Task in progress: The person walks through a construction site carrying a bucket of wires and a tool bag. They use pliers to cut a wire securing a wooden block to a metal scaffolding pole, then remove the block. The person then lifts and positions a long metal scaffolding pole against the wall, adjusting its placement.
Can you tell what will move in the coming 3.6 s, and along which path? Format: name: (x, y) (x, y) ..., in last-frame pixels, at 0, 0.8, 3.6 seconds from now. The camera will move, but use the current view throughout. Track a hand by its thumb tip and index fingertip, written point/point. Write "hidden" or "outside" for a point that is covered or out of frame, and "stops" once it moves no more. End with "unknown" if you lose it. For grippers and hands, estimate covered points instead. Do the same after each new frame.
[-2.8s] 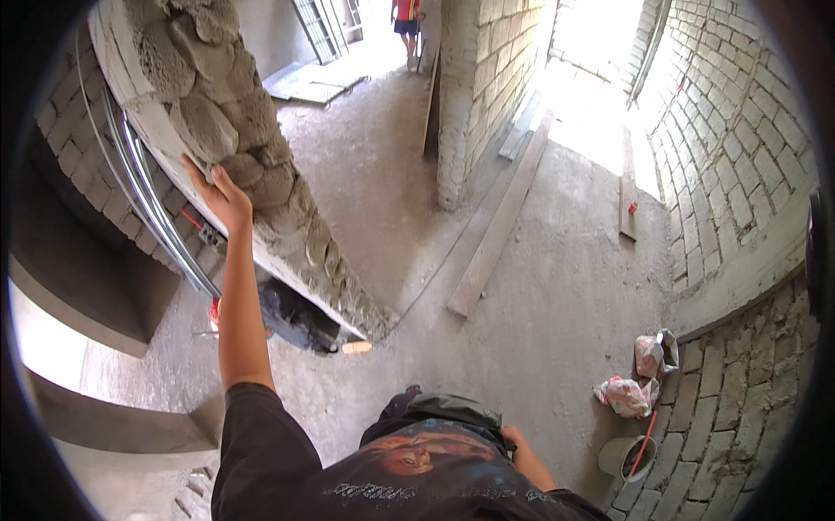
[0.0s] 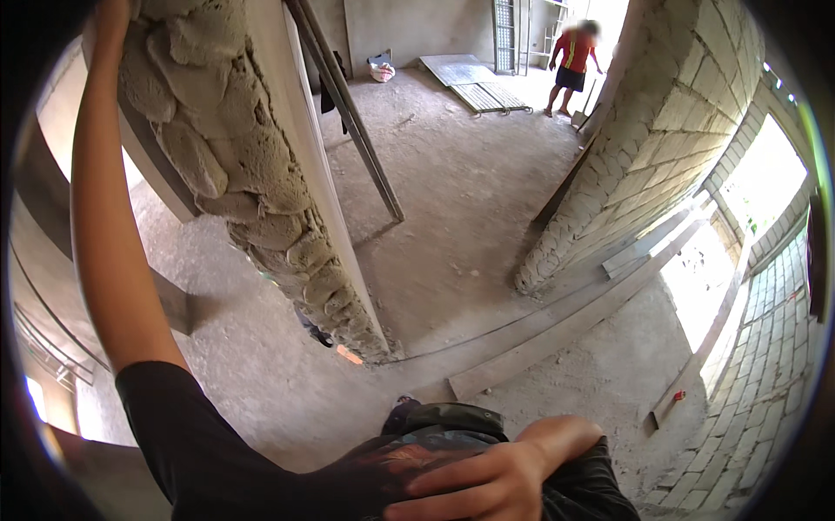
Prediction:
right hand: outside (362, 248)/(355, 235) (281, 165)/(277, 185)

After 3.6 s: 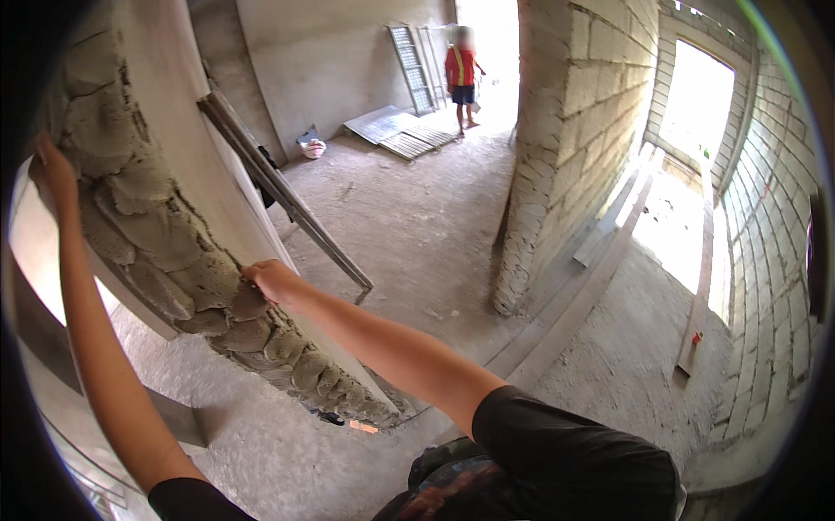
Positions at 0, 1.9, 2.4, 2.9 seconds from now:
right hand: (243, 267)/(245, 285) (252, 269)/(263, 280) (248, 269)/(254, 280) (251, 263)/(253, 277)

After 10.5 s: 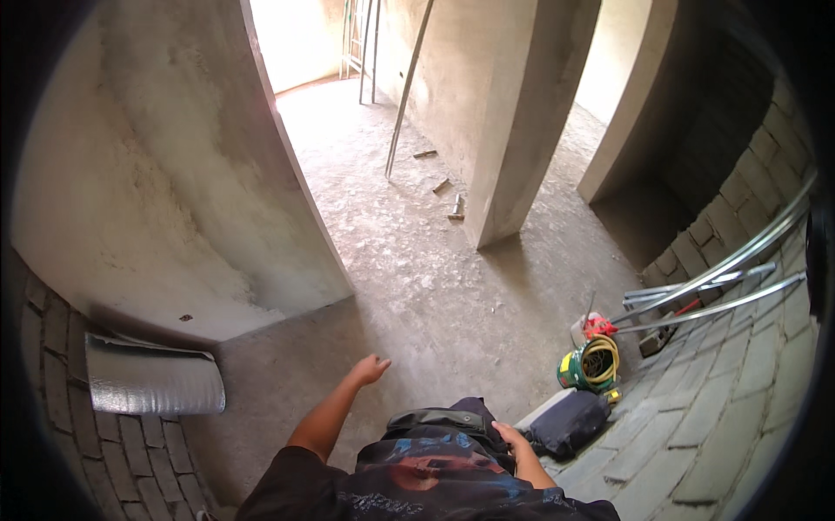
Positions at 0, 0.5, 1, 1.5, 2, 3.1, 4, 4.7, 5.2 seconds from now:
metal scaffolding cross brace (pair of long poles): (408, 81) (408, 81) (408, 81) (408, 81) (408, 81) (303, 52) (242, 98) (231, 107) (230, 111)
metal scaffolding frame with green paint: hidden hidden (231, 68) (231, 68) (231, 68) (231, 68) (231, 68) (132, 159) (139, 144)
left hand: (389, 363)/(376, 363) (361, 337)/(349, 348) (368, 266)/(367, 280) (348, 155)/(343, 163) (348, 197)/(353, 207) (261, 145)/(260, 153) (168, 143)/(165, 148) (134, 155)/(133, 161) (139, 143)/(142, 145)
right hand: (493, 423)/(487, 429) (504, 321)/(507, 328) (456, 209)/(459, 215) (434, 174)/(436, 179) (421, 49)/(434, 50) (318, 62)/(319, 66) (246, 104)/(249, 103) (228, 109)/(231, 110) (222, 111)/(226, 113)

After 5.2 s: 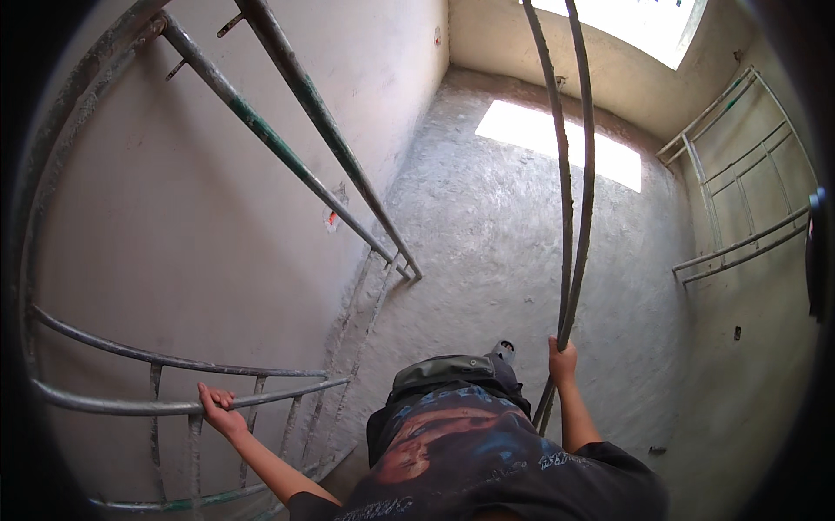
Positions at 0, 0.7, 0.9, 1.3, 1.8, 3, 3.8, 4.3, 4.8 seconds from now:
metal scaffolding cross brace (pair of long poles): (565, 328) (656, 262) (672, 251) (687, 203) (690, 146) (673, 92) (663, 44) (631, 26) (633, 29)
metal scaffolding frame with green paint: (202, 408) (386, 429) (511, 281) (555, 98) (566, 20) outside outside outside outside
left hand: (201, 386)/(215, 401) (440, 372)/(458, 431) (601, 157)/(595, 245) (589, 47)/(592, 80) outside/(585, 14) outside outside outside outside
right hand: (552, 337)/(556, 344) (637, 266)/(636, 275) (654, 261)/(653, 270) (671, 220)/(671, 230) (680, 164)/(681, 171) (674, 111)/(669, 117) (670, 64)/(664, 69) (647, 39)/(642, 40) (647, 37)/(641, 38)

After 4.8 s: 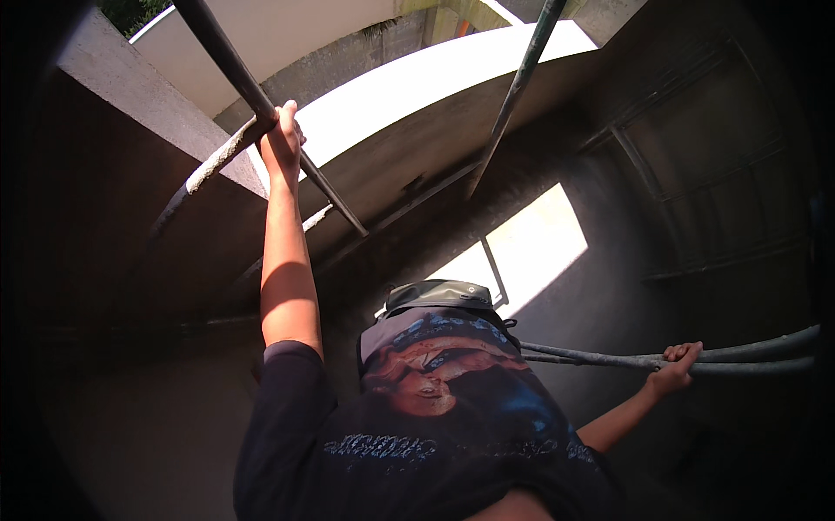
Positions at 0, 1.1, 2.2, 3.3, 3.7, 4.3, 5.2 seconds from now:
metal scaffolding cross brace (pair of long poles): (678, 363) (580, 502) outside outside outside outside outside
metal scaffolding frame with green paint: (274, 124) (370, 338) stops
left hand: (293, 103)/(295, 126) (575, 499)/(547, 480) outside outside outside outside outside
right hand: (700, 342)/(684, 351) outside outside (456, 508)/(457, 511) (418, 475)/(422, 483) (392, 457)/(396, 466) (382, 454)/(387, 462)

